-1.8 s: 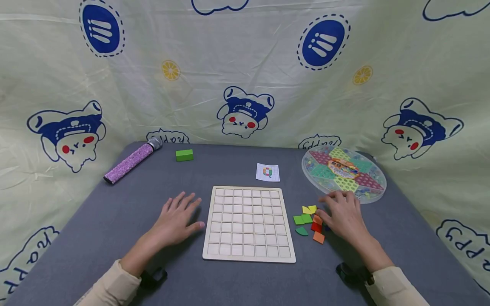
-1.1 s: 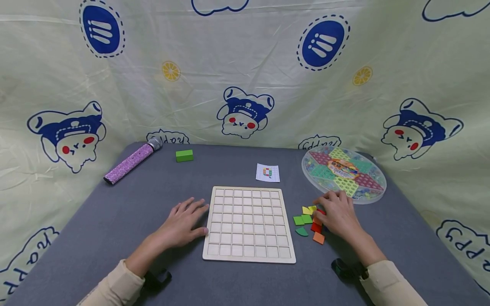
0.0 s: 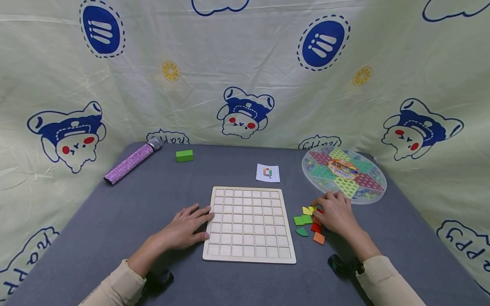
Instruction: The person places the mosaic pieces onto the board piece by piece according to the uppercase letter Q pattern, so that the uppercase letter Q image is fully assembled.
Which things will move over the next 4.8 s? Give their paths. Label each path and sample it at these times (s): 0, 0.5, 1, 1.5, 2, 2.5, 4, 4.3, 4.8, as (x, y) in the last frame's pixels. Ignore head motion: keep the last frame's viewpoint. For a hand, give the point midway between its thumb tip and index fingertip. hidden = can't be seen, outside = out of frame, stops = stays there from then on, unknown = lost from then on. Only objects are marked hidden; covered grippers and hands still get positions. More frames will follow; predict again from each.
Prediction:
yellow quarter-circle mosaic piece: (312, 209) (311, 206) (309, 204) (309, 205) (309, 206) (310, 206) (304, 209) (300, 209) (269, 204)
right hand: (321, 208) (320, 205) (316, 201) (317, 204) (317, 204) (320, 206) (313, 209) (309, 209) (280, 204)

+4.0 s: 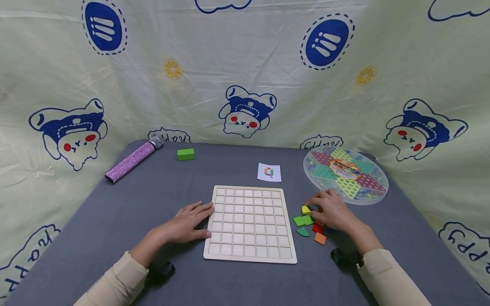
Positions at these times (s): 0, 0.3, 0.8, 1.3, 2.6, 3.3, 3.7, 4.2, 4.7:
yellow quarter-circle mosaic piece: (305, 209) (301, 209) (271, 204) (246, 202) (240, 200) stops
right hand: (315, 209) (311, 209) (282, 204) (258, 201) (250, 200) (279, 202) (311, 205) (329, 209) (332, 212)

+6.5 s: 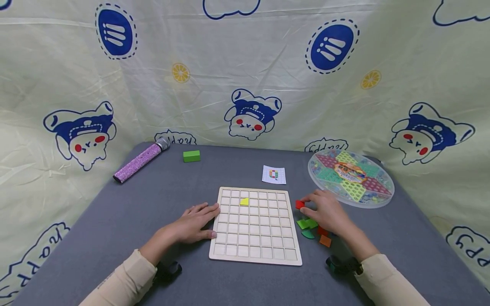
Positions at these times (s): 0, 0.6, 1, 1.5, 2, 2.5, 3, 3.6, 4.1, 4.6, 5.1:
red square mosaic piece: (300, 205) (269, 200) (259, 199) (254, 200) stops
right hand: (308, 205) (279, 201) (270, 199) (264, 200) (264, 201) (264, 201) (266, 202) (297, 202) (313, 206) (315, 210) (316, 211)

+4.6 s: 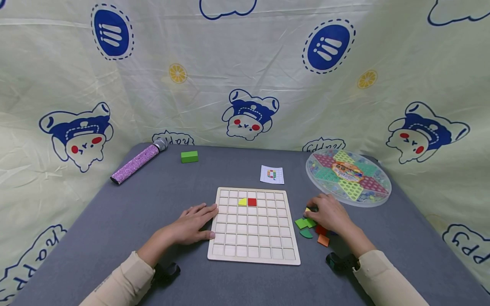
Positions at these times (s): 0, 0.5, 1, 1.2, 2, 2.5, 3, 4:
yellow quarter-circle mosaic piece: (308, 210) (308, 210) (307, 209) (303, 207) (268, 199) (260, 200) stops
right hand: (313, 209) (314, 210) (313, 210) (309, 207) (276, 201) (267, 201) (267, 201) (283, 203)

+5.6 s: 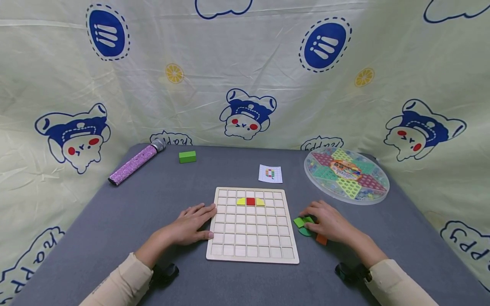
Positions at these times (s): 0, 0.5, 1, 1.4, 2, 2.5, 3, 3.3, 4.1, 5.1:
light green square mosaic piece: (299, 222) (299, 222) (299, 222) (299, 222) (292, 218) (276, 213) (264, 210) stops
right hand: (310, 219) (308, 220) (308, 220) (308, 220) (302, 218) (286, 213) (274, 209) (272, 208) (271, 210) (277, 207)

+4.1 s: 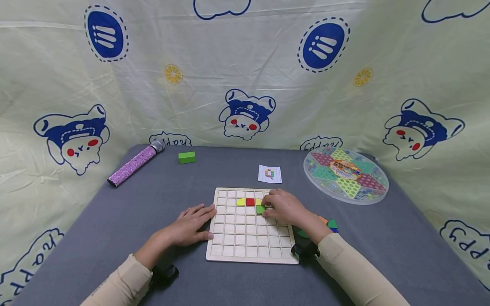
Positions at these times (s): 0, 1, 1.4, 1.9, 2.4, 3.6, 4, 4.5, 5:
light green square mosaic piece: (308, 220) (308, 220) (308, 220) (308, 220) (308, 221) (308, 222) (304, 220) (288, 214) (267, 214)
right hand: (270, 210) (276, 207) (292, 210) (307, 219) (313, 222) (316, 221) (314, 220) (297, 214) (277, 214)

